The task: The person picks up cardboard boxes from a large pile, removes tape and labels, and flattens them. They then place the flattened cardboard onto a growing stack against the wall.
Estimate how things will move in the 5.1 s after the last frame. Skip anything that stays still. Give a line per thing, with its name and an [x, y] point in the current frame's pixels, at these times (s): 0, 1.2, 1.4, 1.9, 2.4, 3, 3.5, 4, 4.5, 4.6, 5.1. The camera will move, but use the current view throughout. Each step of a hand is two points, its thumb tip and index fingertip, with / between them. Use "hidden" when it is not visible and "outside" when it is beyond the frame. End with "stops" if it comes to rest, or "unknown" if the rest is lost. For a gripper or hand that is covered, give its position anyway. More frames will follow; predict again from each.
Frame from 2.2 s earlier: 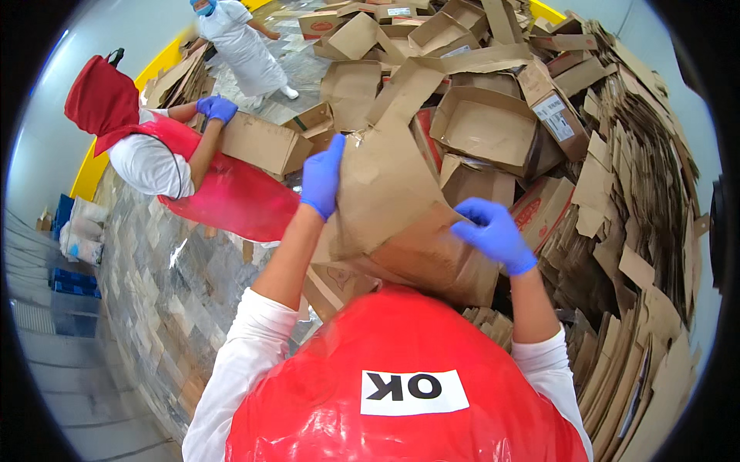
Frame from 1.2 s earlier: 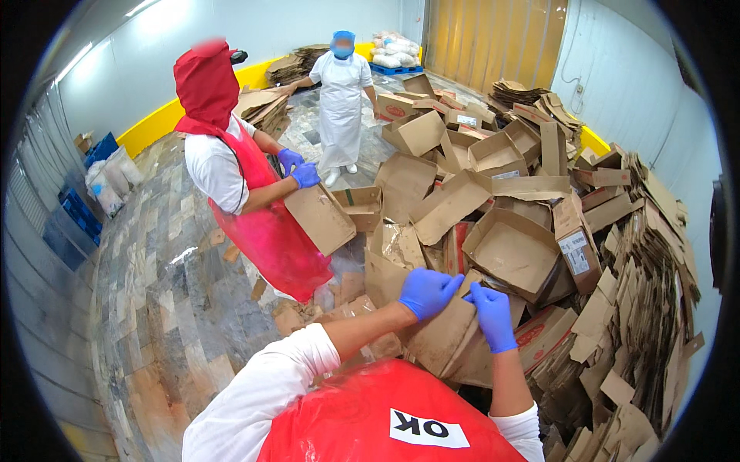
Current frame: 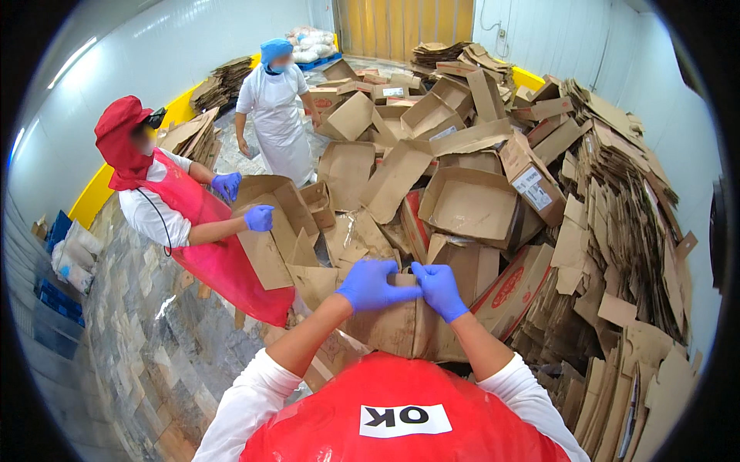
brown cardboard box with white label: [387, 318] [374, 286] [368, 273] [364, 269] [361, 280] [375, 283] [379, 301] [373, 320] [388, 319] stops
left hand: [417, 286]/[391, 280] [388, 289]/[376, 301] [385, 290]/[373, 308] [395, 283]/[375, 298] [379, 295]/[375, 309] [376, 296]/[375, 309] [381, 272]/[365, 247] [382, 303]/[369, 288] [382, 297]/[385, 294] [383, 295]/[383, 293] [380, 316]/[381, 309]
right hand: [414, 264]/[421, 284] [409, 263]/[420, 282] [409, 266]/[421, 282] [403, 269]/[419, 279] [406, 278]/[432, 290] [411, 271]/[433, 282] [401, 269]/[418, 277] [392, 280]/[413, 289] [400, 282]/[422, 292] stops

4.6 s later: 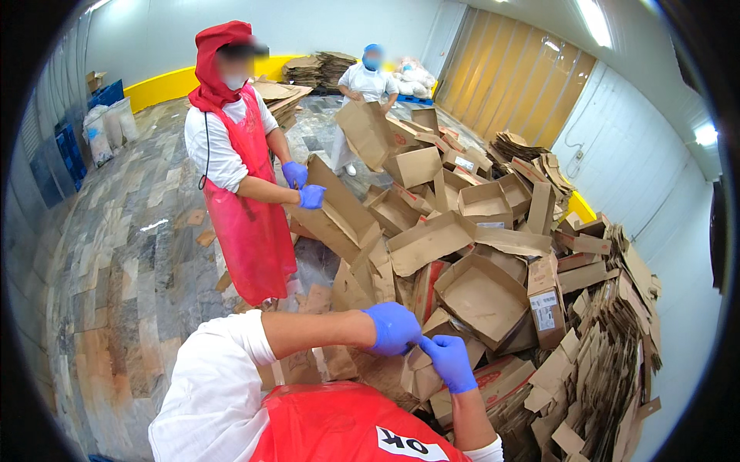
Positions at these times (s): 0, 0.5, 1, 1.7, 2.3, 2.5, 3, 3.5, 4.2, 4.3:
brown cardboard box with white label: [395, 367] [398, 370] [399, 376] [398, 368] [414, 382] [408, 380] [414, 381] [408, 357] [418, 354] [420, 355]
left hand: [403, 346]/[402, 343] [393, 363]/[394, 356] [413, 365]/[413, 345] [430, 345]/[418, 338] [418, 364]/[428, 352] [418, 364]/[421, 355] [408, 375]/[418, 371] [373, 364]/[386, 363] [383, 343]/[401, 310] [389, 340]/[404, 311]
right hand: [421, 340]/[434, 357] [424, 342]/[432, 358] [428, 338]/[435, 355] [427, 338]/[421, 347] [436, 341]/[431, 350] [433, 344]/[431, 353] [442, 351]/[443, 365] [482, 338]/[475, 348] [475, 336]/[472, 331] [471, 341]/[469, 334]

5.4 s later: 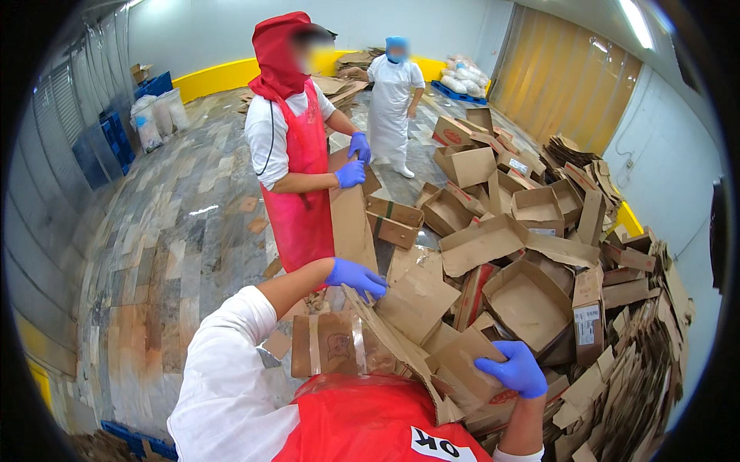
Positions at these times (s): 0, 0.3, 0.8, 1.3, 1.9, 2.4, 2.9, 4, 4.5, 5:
brown cardboard box with white label: [437, 346] [429, 348] [432, 357] [450, 369] [498, 343] [496, 333] [439, 319] [494, 345] [451, 353] [447, 350]
left hand: [384, 297]/[385, 283] [393, 314]/[400, 300] [385, 313]/[383, 312] [363, 310]/[362, 309] [474, 344]/[492, 299] [499, 354]/[516, 330] [413, 256]/[416, 255] [453, 329]/[457, 319] [487, 320]/[465, 325] [459, 285]/[448, 301]
right hand: [479, 364]/[479, 356] [470, 374]/[478, 368] [472, 370]/[481, 369] [575, 374]/[568, 372] [576, 308]/[571, 301] [585, 327]/[582, 312] [490, 377]/[485, 386] [542, 368]/[537, 388] [526, 368]/[533, 362] [515, 328]/[505, 345]

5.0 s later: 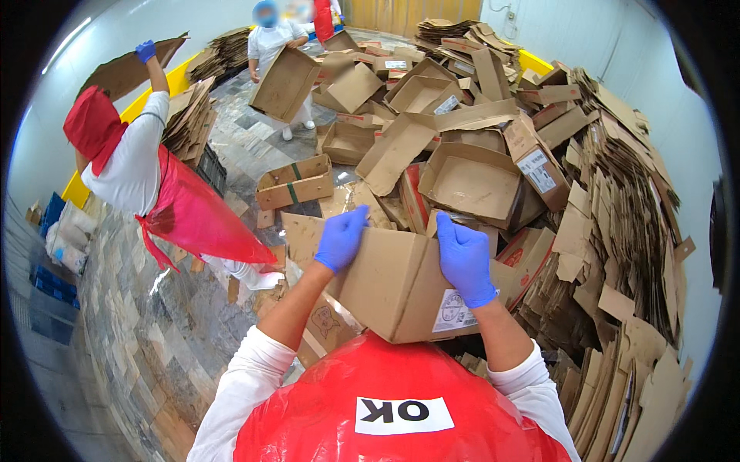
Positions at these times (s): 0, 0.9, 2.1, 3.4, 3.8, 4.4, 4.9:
brown cardboard box with white label: [387, 277] [389, 299] [411, 275] [421, 310] [415, 310] [406, 316] [405, 313]
left hand: [362, 207]/[364, 228] [390, 232]/[385, 253] [405, 200]/[392, 230] [440, 236]/[432, 261] [421, 240]/[417, 262] [430, 248]/[424, 268] [428, 246]/[420, 263]
right hand: [440, 218]/[444, 240] [383, 266]/[404, 267] [460, 262]/[474, 268] [437, 294]/[454, 285] [444, 301]/[447, 294] [430, 310]/[450, 301] [434, 302]/[445, 300]

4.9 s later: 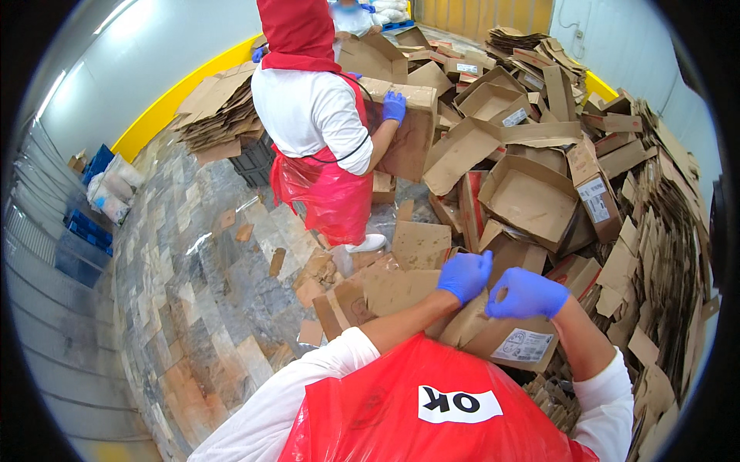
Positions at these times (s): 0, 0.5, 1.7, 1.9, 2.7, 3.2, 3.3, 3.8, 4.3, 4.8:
brown cardboard box with white label: [457, 318] [469, 311] [440, 303] [436, 305] [422, 313] [466, 319] [489, 308] [526, 272] [530, 251] hidden
left hand: [489, 255]/[477, 272] [391, 241]/[397, 261] [449, 240]/[434, 254] [450, 246]/[435, 262] [375, 264]/[367, 279] [389, 299]/[390, 286] [397, 280]/[403, 265] [443, 235]/[466, 215] [448, 186]/[453, 169] [607, 137]/[601, 81]
right hand: [490, 311]/[498, 311] [526, 321]/[527, 313] [475, 238]/[470, 267] [444, 290]/[471, 285] [479, 303]/[495, 318] [518, 276]/[528, 298] [546, 263]/[545, 283] [576, 317]/[567, 318] [586, 309]/[572, 300] unknown

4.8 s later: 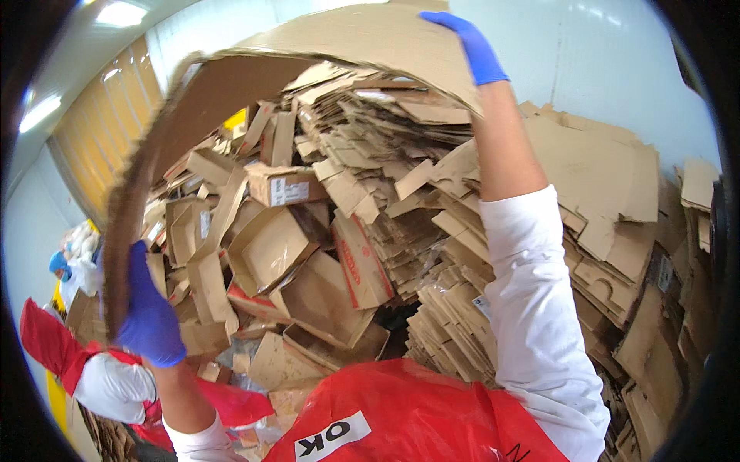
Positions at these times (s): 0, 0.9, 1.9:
brown cardboard box with white label: [249, 75] [562, 178] [563, 172]
left hand: [137, 251]/[114, 236] [520, 247]/[551, 230] [470, 247]/[476, 216]
right hand: [430, 15]/[419, 23] [628, 228]/[627, 227] [629, 222]/[633, 225]

